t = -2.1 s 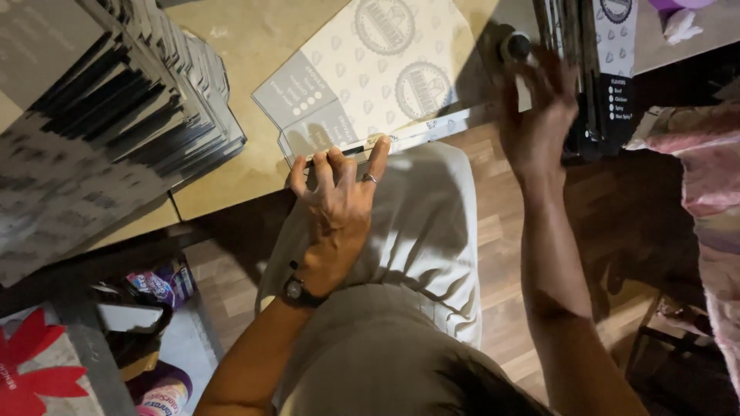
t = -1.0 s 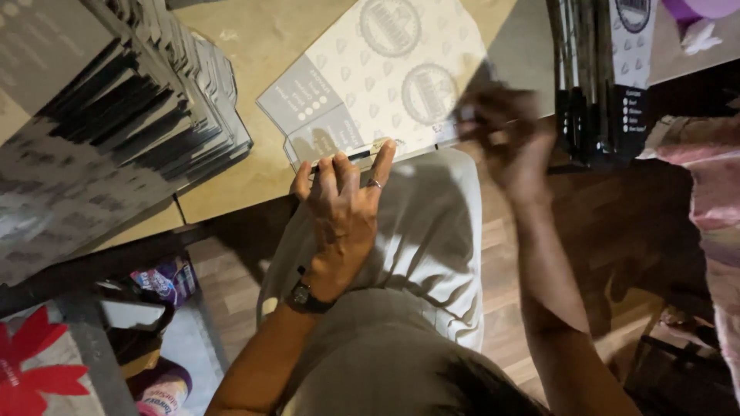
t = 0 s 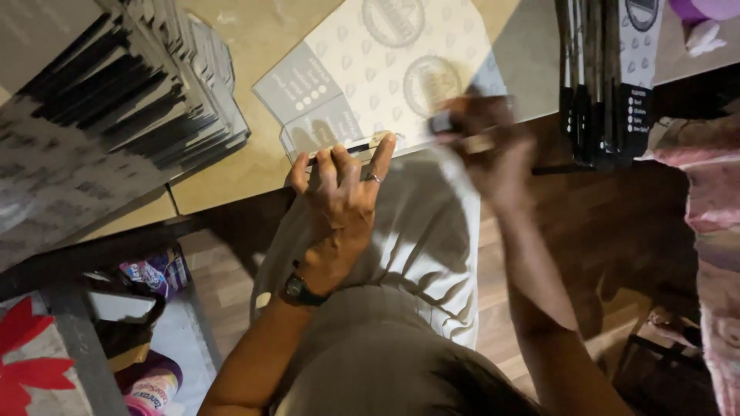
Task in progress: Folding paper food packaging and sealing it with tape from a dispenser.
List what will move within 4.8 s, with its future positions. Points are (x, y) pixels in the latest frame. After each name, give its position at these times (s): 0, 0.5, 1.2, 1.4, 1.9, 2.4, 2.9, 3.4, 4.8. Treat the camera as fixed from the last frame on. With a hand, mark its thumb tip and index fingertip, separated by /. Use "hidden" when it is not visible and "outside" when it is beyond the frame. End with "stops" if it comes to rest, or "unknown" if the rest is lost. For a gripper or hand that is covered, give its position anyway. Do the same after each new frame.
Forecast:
small round white jar with dark top: (446, 121) (366, 134) (312, 140) (260, 159) (259, 160) (258, 161) (252, 156) stops
printed paper shawarma wrapper: (382, 76) (385, 79) (386, 89) (386, 88) (388, 90) (389, 90) (392, 87) (389, 84) (377, 71)
left hand: (354, 169)/(388, 138) (388, 188)/(376, 143) (339, 162)/(336, 155) (280, 170)/(276, 164) (327, 167)/(326, 160) (288, 166)/(284, 149) (322, 148)/(324, 159) (353, 157)/(357, 155) (386, 152)/(363, 131)
right hand: (430, 137)/(442, 110) (379, 156)/(381, 111) (409, 151)/(407, 136) (407, 147)/(408, 135) (410, 148)/(409, 134) (409, 148)/(408, 134) (408, 148)/(409, 134) (408, 132)/(409, 130) (394, 97)/(394, 105)

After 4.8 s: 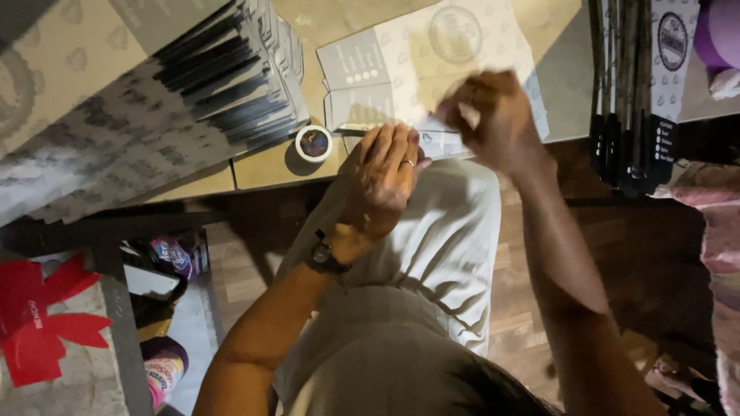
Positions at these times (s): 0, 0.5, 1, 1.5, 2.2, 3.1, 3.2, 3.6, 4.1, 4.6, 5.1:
printed paper shawarma wrapper: (430, 81) (428, 86) (418, 110) (437, 106) (438, 112) (441, 108) stops
left hand: (429, 155)/(413, 132) (416, 148)/(410, 146) (432, 163)/(415, 132) (410, 159)/(402, 153) (373, 133)/(383, 124) (389, 124)/(389, 131) (388, 123)/(388, 131) (389, 121)/(389, 130) (393, 122)/(395, 128) (430, 151)/(432, 144) (425, 183)/(429, 156)
right hand: (441, 107)/(441, 114) (395, 22)/(389, 21) (423, 70)/(424, 71) (409, 135)/(413, 136) (469, 142)/(469, 128) (493, 135)/(491, 132) (495, 134)/(491, 133) (517, 127)/(511, 126) (525, 136)/(516, 132) stops

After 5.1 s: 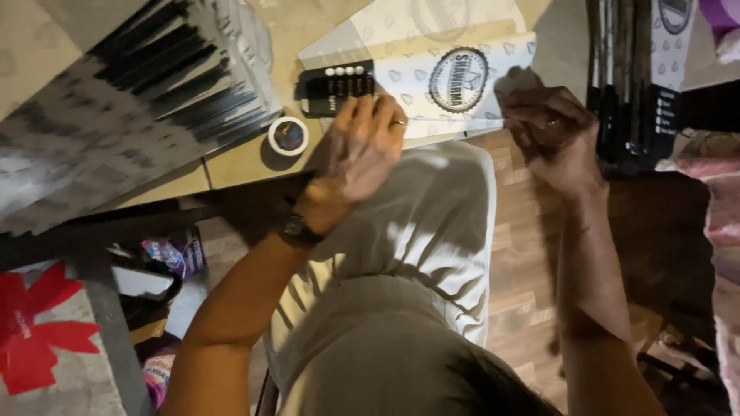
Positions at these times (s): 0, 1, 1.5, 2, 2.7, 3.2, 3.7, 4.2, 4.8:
small round white jar with dark top: (287, 136) (382, 76) (438, 63) (488, 52) (533, 40) (563, 37) stops
printed paper shawarma wrapper: (421, 87) (442, 88) (449, 85) (423, 87) (429, 87) (427, 86) (424, 90) (511, 84) (704, 70)
printed paper shawarma wrapper: (414, 25) (414, 25) (414, 25) (414, 25) (414, 25) (414, 25) (414, 25) (414, 25) (429, 75)
left hand: (405, 173)/(409, 143) (429, 148)/(404, 106) (406, 133)/(407, 112) (395, 120)/(412, 107) (397, 116)/(413, 108) (402, 126)/(415, 108) (381, 117)/(379, 120) (469, 106)/(480, 91) (406, 143)/(407, 117)
right hand: (512, 114)/(504, 109) (364, 85)/(361, 73) (326, 91)/(327, 79) (469, 51)/(472, 43) (528, 43)/(537, 34) (480, 137)/(477, 127) (486, 141)/(483, 120) (519, 130)/(547, 95) (681, 79)/(719, 52)

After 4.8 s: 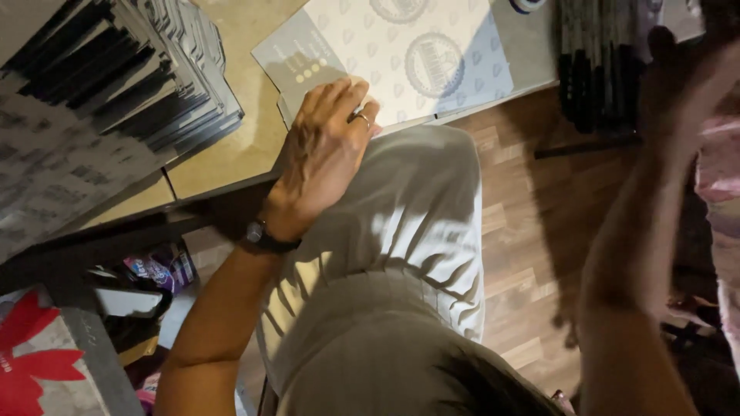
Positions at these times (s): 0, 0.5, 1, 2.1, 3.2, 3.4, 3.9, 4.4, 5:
printed paper shawarma wrapper: (676, 21) (637, 43) stops
left hand: (376, 130)/(373, 102) (383, 145)/(374, 108) (375, 118)/(373, 119) (349, 134)/(341, 121) (328, 123)/(305, 134) (328, 122)/(307, 136) (320, 112)/(298, 121) (345, 137)/(354, 112) (335, 129)/(390, 102)
right hand: (654, 32)/outside (474, 100)/(471, 97) (451, 97)/(449, 101) (396, 116)/(397, 115) (402, 102)/(398, 112) (402, 105)/(397, 107) (385, 108)/(404, 103) (390, 99)/(409, 97) (428, 97)/(437, 97)

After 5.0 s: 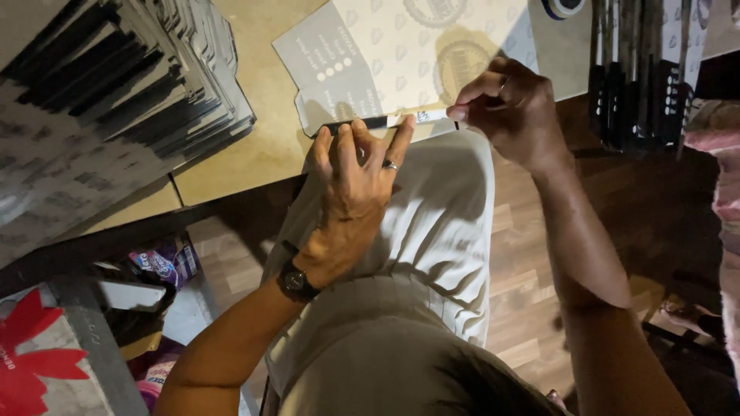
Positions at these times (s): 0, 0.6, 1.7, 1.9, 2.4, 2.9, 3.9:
small round white jar with dark top: (562, 7) (562, 7) (562, 7) (562, 7) (545, 47) (504, 90) hidden
printed paper shawarma wrapper: (410, 64) (408, 64) (409, 55) (404, 57) (378, 62) stops
left hand: (348, 139)/(410, 117) (350, 128)/(416, 113) (351, 134)/(427, 109) (360, 134)/(422, 110) (339, 146)/(405, 106) (335, 147)/(402, 107) (346, 150)/(399, 108)
right hand: (447, 109)/(458, 110) (454, 107)/(479, 104) (541, 75)/(545, 65) (559, 87)/(549, 69) (539, 15)/(518, 27) (489, 88)/(498, 81) (551, 60)/(543, 50)

